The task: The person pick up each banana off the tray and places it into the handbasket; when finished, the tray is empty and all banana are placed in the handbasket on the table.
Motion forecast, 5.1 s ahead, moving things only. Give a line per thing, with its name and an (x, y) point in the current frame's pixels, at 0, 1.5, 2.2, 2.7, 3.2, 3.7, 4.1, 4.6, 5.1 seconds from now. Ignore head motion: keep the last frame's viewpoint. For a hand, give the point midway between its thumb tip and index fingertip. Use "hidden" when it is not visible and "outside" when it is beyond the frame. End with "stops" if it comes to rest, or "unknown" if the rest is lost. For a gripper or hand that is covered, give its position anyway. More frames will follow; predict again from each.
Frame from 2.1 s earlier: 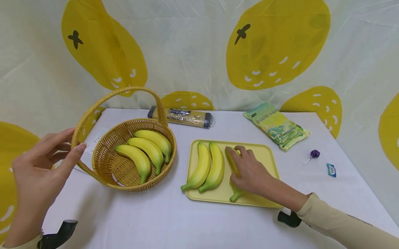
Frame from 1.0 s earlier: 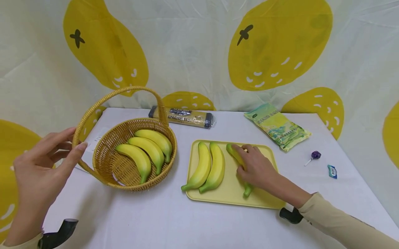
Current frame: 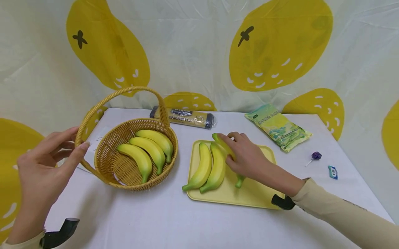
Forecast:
yellow banana with green tips: (233, 156) (172, 140) (151, 142) (154, 143) (156, 142) (156, 138) stops
right hand: (228, 144) (162, 133) (139, 135) (144, 133) (144, 133) (152, 129) (170, 127) (186, 134) (203, 143)

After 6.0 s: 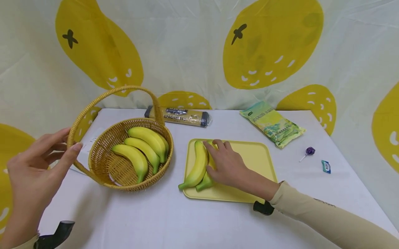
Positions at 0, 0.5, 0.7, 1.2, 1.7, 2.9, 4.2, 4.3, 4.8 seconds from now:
yellow banana with green tips: (213, 167) (219, 166) (222, 165) (226, 162) (227, 160) (207, 143) (160, 138) (157, 138) (145, 145)
right hand: (210, 154) (216, 155) (219, 155) (221, 153) (222, 150) (203, 134) (152, 132) (149, 132) (134, 140)

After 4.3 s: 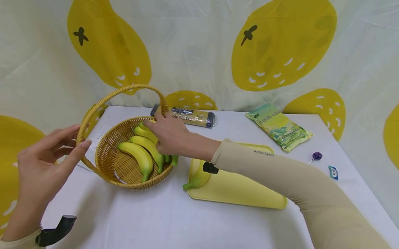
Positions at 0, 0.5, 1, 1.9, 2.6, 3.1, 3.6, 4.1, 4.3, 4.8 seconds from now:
yellow banana with green tips: (164, 138) (152, 144) (148, 148) stops
yellow banana with green tips: (201, 174) (201, 174) (201, 174) (201, 174) (201, 174) (204, 168) (205, 166) (216, 162) (220, 160) (222, 158)
right hand: (155, 132) (140, 139) (137, 141) (168, 130) (193, 140) (194, 154) (200, 159) (216, 156) (220, 155) (221, 152)

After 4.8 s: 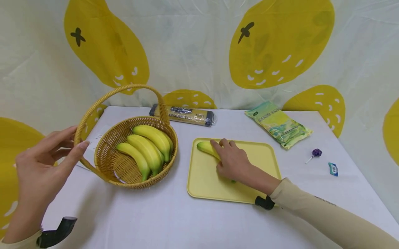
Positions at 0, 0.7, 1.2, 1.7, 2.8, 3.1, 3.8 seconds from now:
yellow banana with green tips: (220, 156) (210, 146) (187, 136) (161, 136) (132, 162) (130, 164) (132, 165)
right hand: (220, 151) (211, 141) (189, 131) (160, 133) (123, 156) (123, 158) (146, 138)

